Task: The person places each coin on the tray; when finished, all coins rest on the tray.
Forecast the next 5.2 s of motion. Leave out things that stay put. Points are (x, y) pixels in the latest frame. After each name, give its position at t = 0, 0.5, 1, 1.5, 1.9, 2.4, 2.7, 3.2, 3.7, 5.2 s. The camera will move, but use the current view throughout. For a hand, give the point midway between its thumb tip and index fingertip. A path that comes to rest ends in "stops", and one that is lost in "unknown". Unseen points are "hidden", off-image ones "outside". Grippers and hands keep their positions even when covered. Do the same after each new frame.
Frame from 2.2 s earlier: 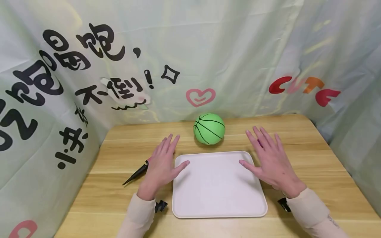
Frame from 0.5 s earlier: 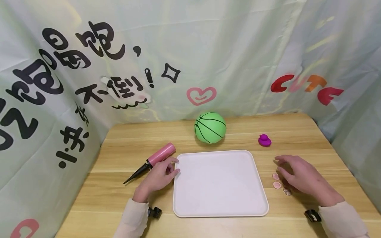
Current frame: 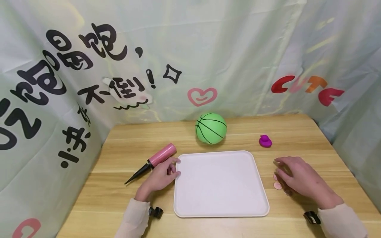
pink coin: (276, 177) (276, 177) (275, 176) (276, 176) (275, 176) (274, 175) (274, 175) (272, 171) (250, 169) (202, 170)
right hand: (279, 168) (277, 170) (275, 174) (276, 173) (275, 174) (275, 173) (275, 174) (274, 171) (255, 168) (205, 169)

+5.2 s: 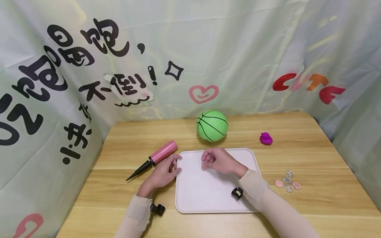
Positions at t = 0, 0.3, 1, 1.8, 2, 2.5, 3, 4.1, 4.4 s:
right hand: (207, 166) (205, 165) (209, 162) (248, 158) (260, 157) (272, 164) (277, 180) (277, 184) (279, 185)

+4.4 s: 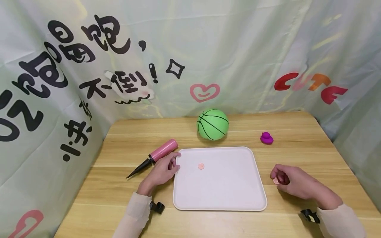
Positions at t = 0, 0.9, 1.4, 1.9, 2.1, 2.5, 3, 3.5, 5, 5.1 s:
pink coin: (276, 181) (273, 180) (271, 181) (266, 173) (264, 165) (247, 161) (225, 161) (214, 161) (209, 166) (210, 165)
right hand: (279, 185) (272, 181) (273, 184) (270, 174) (268, 165) (251, 162) (228, 162) (217, 162) (212, 165) (213, 164)

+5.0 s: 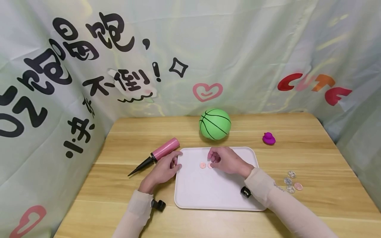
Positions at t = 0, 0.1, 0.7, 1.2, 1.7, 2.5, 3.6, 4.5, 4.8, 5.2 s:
silver coin: (292, 175) (292, 175) (292, 175) (292, 175) (292, 175) (292, 175) (291, 172) (286, 168) (271, 163) (256, 160)
right hand: (214, 164) (215, 164) (231, 157) (257, 154) (278, 159) (294, 172) (292, 174) (287, 169) (273, 163) (259, 161)

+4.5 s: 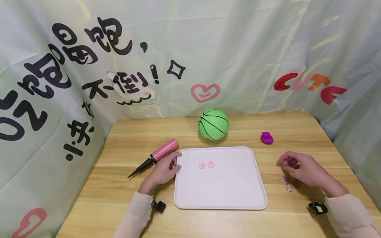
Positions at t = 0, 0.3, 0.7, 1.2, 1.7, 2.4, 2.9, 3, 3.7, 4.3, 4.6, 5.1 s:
silver coin: (283, 167) (268, 162) (254, 159) (234, 162) (225, 164) (218, 165) stops
right hand: (285, 167) (271, 162) (257, 160) (238, 163) (227, 163) (220, 164) (220, 160) (221, 157) (231, 158) (255, 161) (264, 164) (280, 169)

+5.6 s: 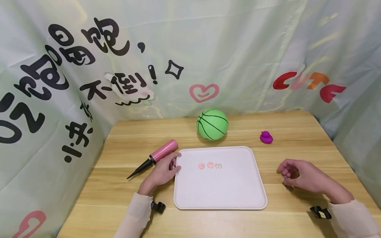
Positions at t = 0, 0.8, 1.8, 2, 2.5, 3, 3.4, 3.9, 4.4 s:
silver coin: (285, 178) (288, 175) hidden hidden (301, 186) (295, 182) (285, 175) (284, 176) (280, 175)
silver coin: (289, 187) (289, 187) (289, 187) (289, 187) (289, 187) (289, 187) (281, 187) stops
pink coin: hidden hidden hidden hidden (302, 194) (296, 189) (285, 182) stops
right hand: (285, 178) (291, 174) (290, 174) (289, 173) (302, 185) (297, 183) (289, 176) (285, 177) (281, 176)

